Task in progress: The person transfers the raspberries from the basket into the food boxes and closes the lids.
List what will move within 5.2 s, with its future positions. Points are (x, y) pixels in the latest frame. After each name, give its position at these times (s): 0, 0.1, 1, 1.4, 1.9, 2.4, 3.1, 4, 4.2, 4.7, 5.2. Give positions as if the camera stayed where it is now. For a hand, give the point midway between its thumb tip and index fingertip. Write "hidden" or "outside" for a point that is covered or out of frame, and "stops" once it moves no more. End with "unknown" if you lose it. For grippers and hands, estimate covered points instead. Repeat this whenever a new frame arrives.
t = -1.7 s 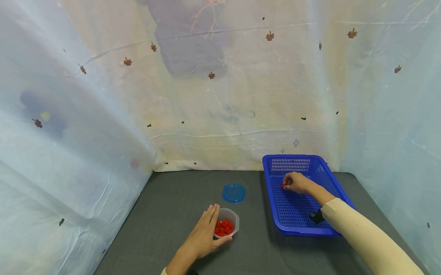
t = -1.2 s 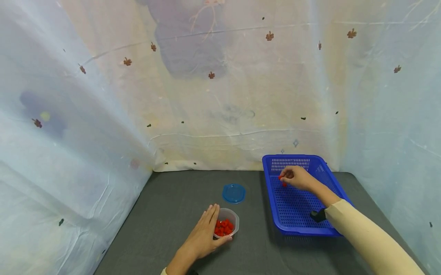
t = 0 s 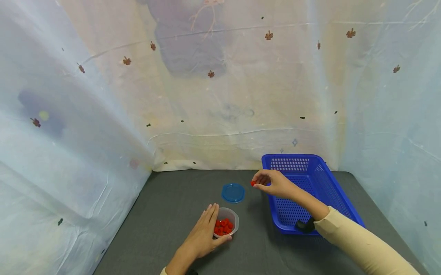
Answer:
red raspberry: (253, 183) (250, 185) (232, 204) hidden hidden hidden hidden hidden hidden hidden hidden
right hand: (251, 186) (249, 188) (230, 208) (225, 210) (234, 200) (249, 189) (267, 179) (280, 177) (282, 179) (283, 183) (283, 184)

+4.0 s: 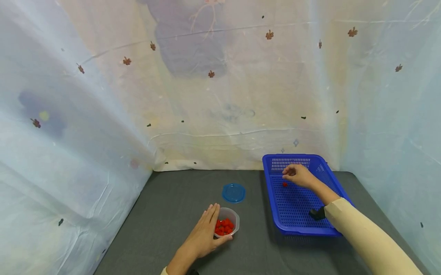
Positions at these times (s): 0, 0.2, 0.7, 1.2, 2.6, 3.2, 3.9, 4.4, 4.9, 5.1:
red raspberry: (285, 185) (285, 185) (285, 185) (285, 183) (282, 174) (267, 178) (248, 192) (235, 208) (229, 217) hidden
right hand: (281, 178) (282, 179) (284, 183) (284, 184) (279, 178) (266, 181) (246, 195) (233, 212) (228, 220) (227, 221)

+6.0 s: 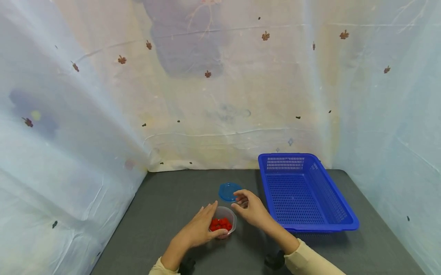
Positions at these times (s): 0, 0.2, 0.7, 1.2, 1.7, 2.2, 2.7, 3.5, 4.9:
left hand: (219, 217) (217, 211) (212, 198) (214, 193) (216, 191) (218, 191) (218, 193) (219, 192) (212, 185)
right hand: (230, 201) (232, 199) (236, 198) (236, 194) (235, 193) (234, 194) (235, 195) (234, 196) (232, 187)

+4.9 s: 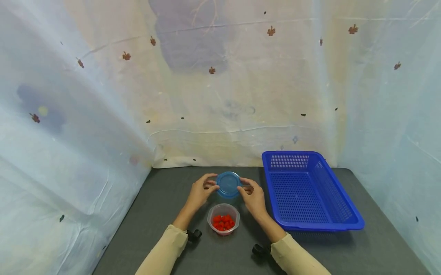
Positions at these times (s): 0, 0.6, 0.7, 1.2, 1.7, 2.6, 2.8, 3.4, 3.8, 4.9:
round blue lid: (228, 183) (227, 186) (227, 186) (227, 188) (227, 194) (228, 201) (227, 202) (225, 208) (223, 212) (224, 217)
left hand: (215, 182) (213, 185) (213, 186) (213, 190) (213, 193) (213, 202) (213, 205) (215, 210) (216, 210) (216, 217)
right hand: (236, 185) (236, 187) (235, 188) (235, 191) (235, 195) (234, 202) (233, 202) (230, 209) (228, 214) (228, 220)

